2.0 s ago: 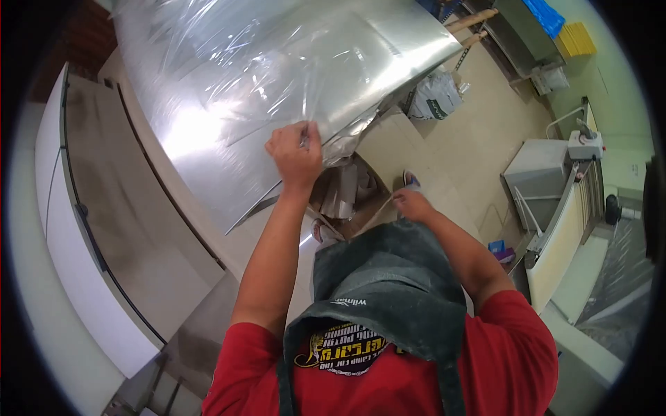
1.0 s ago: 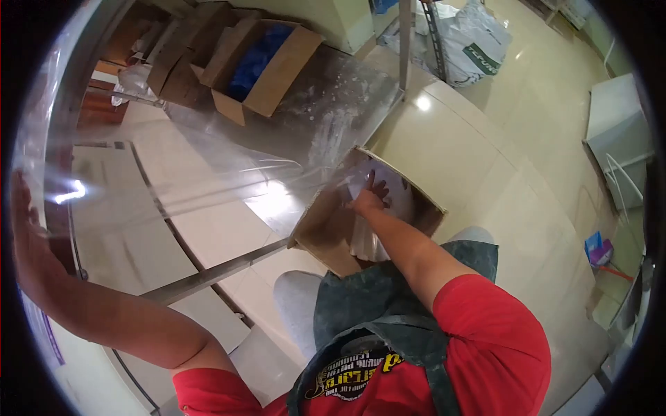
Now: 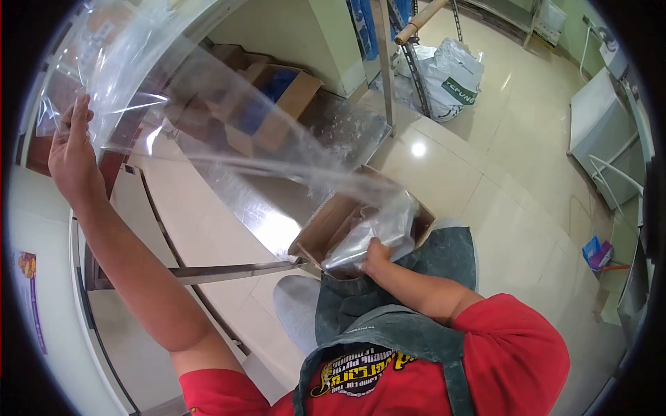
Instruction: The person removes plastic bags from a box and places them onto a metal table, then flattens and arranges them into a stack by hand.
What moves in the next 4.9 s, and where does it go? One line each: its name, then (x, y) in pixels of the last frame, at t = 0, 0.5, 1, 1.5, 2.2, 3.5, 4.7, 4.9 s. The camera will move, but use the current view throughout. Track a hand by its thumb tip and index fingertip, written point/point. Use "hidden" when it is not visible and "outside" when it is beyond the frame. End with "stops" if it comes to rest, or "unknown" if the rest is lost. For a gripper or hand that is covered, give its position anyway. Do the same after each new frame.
long clear plastic bag film: (156, 104) (153, 126) (157, 150) (156, 153) (144, 126) (177, 162) (190, 171) (189, 164)
roll of clear plastic: (369, 239) (369, 239) (362, 241) (364, 241) (370, 231) (356, 241) (351, 231) (380, 224)
left hand: (81, 104)/(85, 100) (67, 129)/(71, 113) (65, 125)/(64, 109) (69, 117)/(67, 103) (74, 105)/(79, 102) (71, 103)/(78, 101) (76, 100)/(80, 98) (71, 108)/(79, 108)
right hand: (370, 238)/(369, 239) (369, 313)/(355, 309) (352, 237)/(365, 244) (361, 249)/(379, 229) (386, 231)/(384, 227) (347, 231)/(335, 219) (373, 235)/(376, 229) (391, 234)/(394, 233)

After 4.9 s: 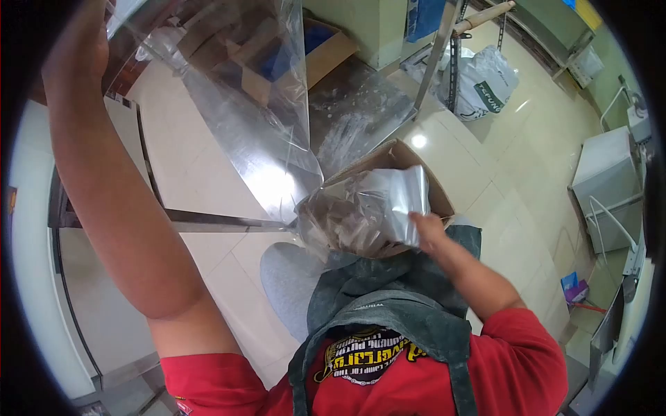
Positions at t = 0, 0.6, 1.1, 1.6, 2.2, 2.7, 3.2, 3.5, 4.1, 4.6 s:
long clear plastic bag film: (229, 73) (214, 26) hidden hidden hidden outside outside outside outside hidden
roll of clear plastic: (401, 203) (399, 220) (370, 220) stops
right hand: (408, 215)/(408, 215) (394, 233)/(390, 230) (423, 137)/(412, 127) (210, 43)/(193, 263) unknown

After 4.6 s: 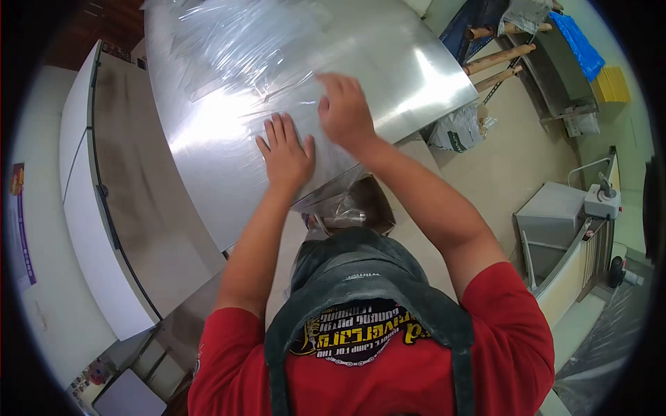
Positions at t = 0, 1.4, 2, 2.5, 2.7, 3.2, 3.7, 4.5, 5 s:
long clear plastic bag film: (271, 99) (276, 92) (279, 77) (279, 80) (269, 84) (270, 81) (271, 78) (270, 87) (258, 81)
left hand: (308, 137)/(281, 116) (300, 100)/(280, 85) (273, 68)/(263, 70) (271, 67)/(263, 61) unknown
right hand: (324, 98)/(321, 76) (356, 209)/(349, 202) (365, 236)/(371, 234) (356, 195)/(361, 168) (353, 192)/(355, 175) (374, 246)/(365, 233) (369, 207)/(366, 203) (323, 139)/(330, 111) (292, 163)/(292, 128)

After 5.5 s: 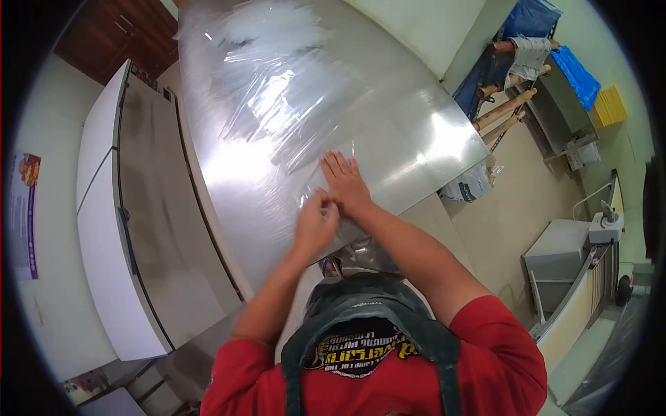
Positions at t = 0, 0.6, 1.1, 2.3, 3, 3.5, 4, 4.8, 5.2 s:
long clear plastic bag film: (291, 120) (334, 139) (332, 154) (321, 134) (345, 190) (330, 164) (325, 185) (317, 145) (319, 142)
left hand: (333, 204)/(331, 198) (352, 220)/(334, 194) (336, 196)/(320, 177) (381, 237)/(367, 236) (379, 349)/(383, 348) (416, 296)/(416, 295) (354, 337)/(361, 335) (401, 285)/(378, 283) (377, 257)/(374, 258)
right hand: (320, 187)/(324, 158) (372, 226)/(366, 199) (361, 195)/(357, 166) (319, 160)/(320, 140) (316, 157)/(313, 134) (308, 144)/(303, 124) (305, 137)/(303, 121) stops

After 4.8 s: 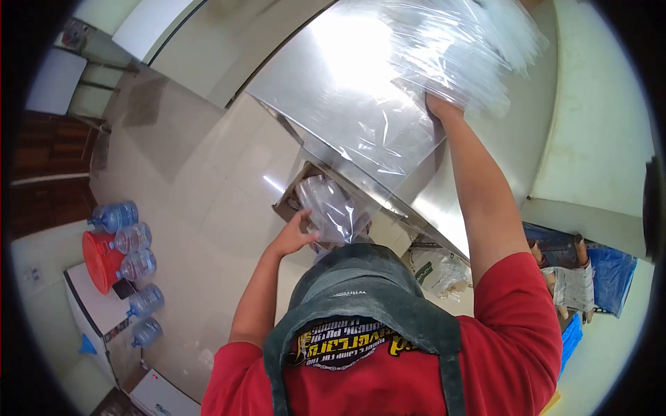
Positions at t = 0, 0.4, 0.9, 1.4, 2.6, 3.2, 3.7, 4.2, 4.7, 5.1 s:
long clear plastic bag film: (427, 88) (430, 88) (433, 77) (420, 75) (413, 84) (415, 77) (420, 132) (408, 173) (410, 173) (405, 181)
roll of clear plastic: (321, 200) (321, 200) (321, 200) (321, 200) (321, 200) (321, 200) (321, 200) (331, 190) (326, 212) (317, 210)
left hand: (320, 236)/(311, 212) (340, 195)/(337, 193) (307, 222)/(299, 225) (301, 201)/(297, 203) (337, 167)/(336, 169) (318, 222)/(315, 223) (340, 221)/(338, 220) (346, 195)/(335, 196) (316, 210)/(316, 207) (313, 189)/(318, 183)
right hand: (429, 76)/(438, 72) (432, 79)/(440, 74) (420, 94)/(434, 98) (425, 71)/(427, 69) (369, 145)/(379, 110) (383, 112)/(389, 85) (396, 103)/(401, 84) (386, 116)/(390, 93) (401, 125)/(404, 102) (400, 129)/(404, 106)

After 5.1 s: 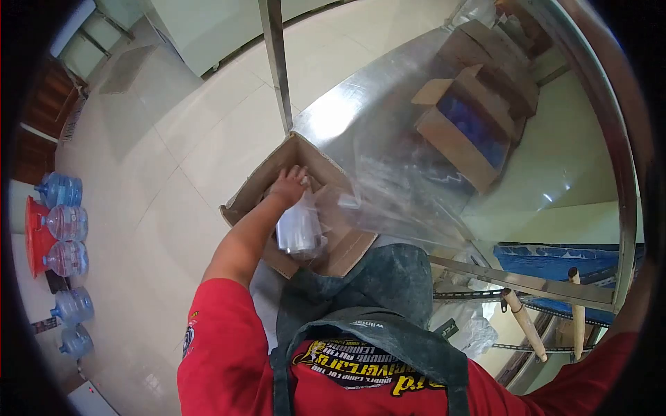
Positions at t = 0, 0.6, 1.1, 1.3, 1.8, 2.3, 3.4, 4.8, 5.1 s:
long clear plastic bag film: (520, 146) (514, 121) (520, 124) (502, 119) (500, 79) hidden outside hidden hidden
roll of clear plastic: (299, 224) (300, 207) (294, 200) (307, 225) (302, 214) hidden hidden hidden hidden
left hand: (296, 189)/(306, 182) (321, 234)/(301, 209) (293, 209)/(291, 205) (298, 207)/(298, 202) (271, 188)/(286, 181) unknown
right hand: (548, 2)/outside (544, 3)/outside (553, 0)/outside outside outside unknown

